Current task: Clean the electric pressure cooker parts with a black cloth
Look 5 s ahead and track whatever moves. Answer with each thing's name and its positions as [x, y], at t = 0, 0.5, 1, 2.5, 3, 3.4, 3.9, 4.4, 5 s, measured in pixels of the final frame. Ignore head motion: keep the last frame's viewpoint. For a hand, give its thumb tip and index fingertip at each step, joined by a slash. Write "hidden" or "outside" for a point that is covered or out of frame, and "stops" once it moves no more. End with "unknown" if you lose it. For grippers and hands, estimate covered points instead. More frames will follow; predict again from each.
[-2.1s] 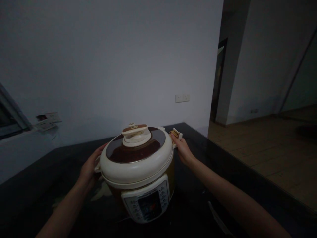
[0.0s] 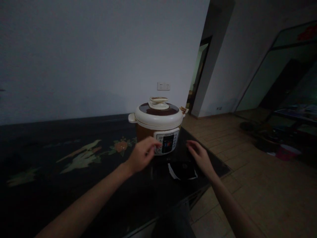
black cloth with white edges: [183, 171] [176, 172] [171, 165] stops
left hand: [154, 148]/[160, 146] [172, 188]/[175, 172] [141, 180]/[148, 176] [121, 196]/[129, 196] stops
right hand: [188, 145]/[187, 140] [181, 173]/[175, 166] [166, 170]/[161, 164] [111, 193]/[103, 184] stops

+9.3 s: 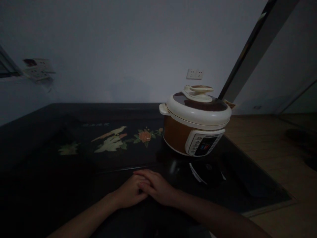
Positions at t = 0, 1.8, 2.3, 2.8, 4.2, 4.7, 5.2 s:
electric pressure cooker: [195, 123] [187, 123] [189, 123] [179, 124] [142, 130] [145, 127] [156, 128]
left hand: [148, 192]/[154, 194] [165, 106]/[165, 104] [164, 107]/[163, 101] [151, 106]/[149, 99] [102, 107]/[101, 101] unknown
right hand: [138, 186]/[133, 174] [217, 105]/[218, 103] [218, 106]/[217, 104] [210, 103]/[207, 102] unknown

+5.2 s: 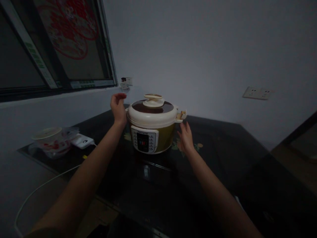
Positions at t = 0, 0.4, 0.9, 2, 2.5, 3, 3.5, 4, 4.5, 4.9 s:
black cloth with white edges: [255, 215] [255, 215] [254, 213] [139, 166] [136, 167] [135, 166] [135, 163] stops
left hand: [124, 97]/[124, 95] [194, 171]/[204, 177] [246, 209]/[243, 193] [134, 162]/[137, 157] [141, 176]/[149, 167] [140, 174]/[147, 164] [191, 175]/[195, 176] [190, 168]/[189, 171] stops
right hand: [180, 124]/[183, 119] [224, 178]/[220, 168] [263, 214]/[257, 209] [201, 190]/[196, 189] [200, 193]/[195, 191] [199, 193]/[194, 191] [203, 167]/[195, 165] [196, 165]/[192, 164] [194, 166]/[189, 168] [193, 167]/[189, 168]

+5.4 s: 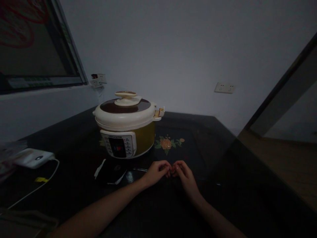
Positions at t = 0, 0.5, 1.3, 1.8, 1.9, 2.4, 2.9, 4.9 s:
right hand: [174, 164]/[173, 167] [174, 165]/[173, 168] [173, 166]/[172, 168] [173, 166]/[173, 168] [173, 166]/[173, 168] [173, 166]/[173, 168] [172, 167]/[172, 169] [156, 110]/[161, 108]

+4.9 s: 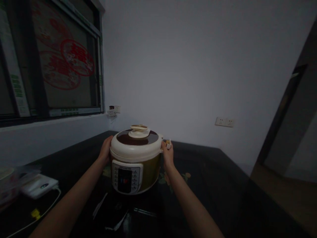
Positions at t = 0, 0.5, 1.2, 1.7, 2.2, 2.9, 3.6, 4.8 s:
electric pressure cooker: [136, 161] [134, 161] [135, 160] [134, 160] [129, 158] stops
black cloth with white edges: [111, 212] [111, 212] [111, 212] [111, 212] [111, 212] [91, 199] [129, 227] [112, 207]
right hand: [162, 142]/[167, 139] [162, 142]/[164, 142] [171, 144]/[174, 144] [174, 144]/[176, 145] [176, 148]/[179, 146] [172, 189]/[169, 192] [164, 194]/[164, 199] [138, 131]/[138, 124]

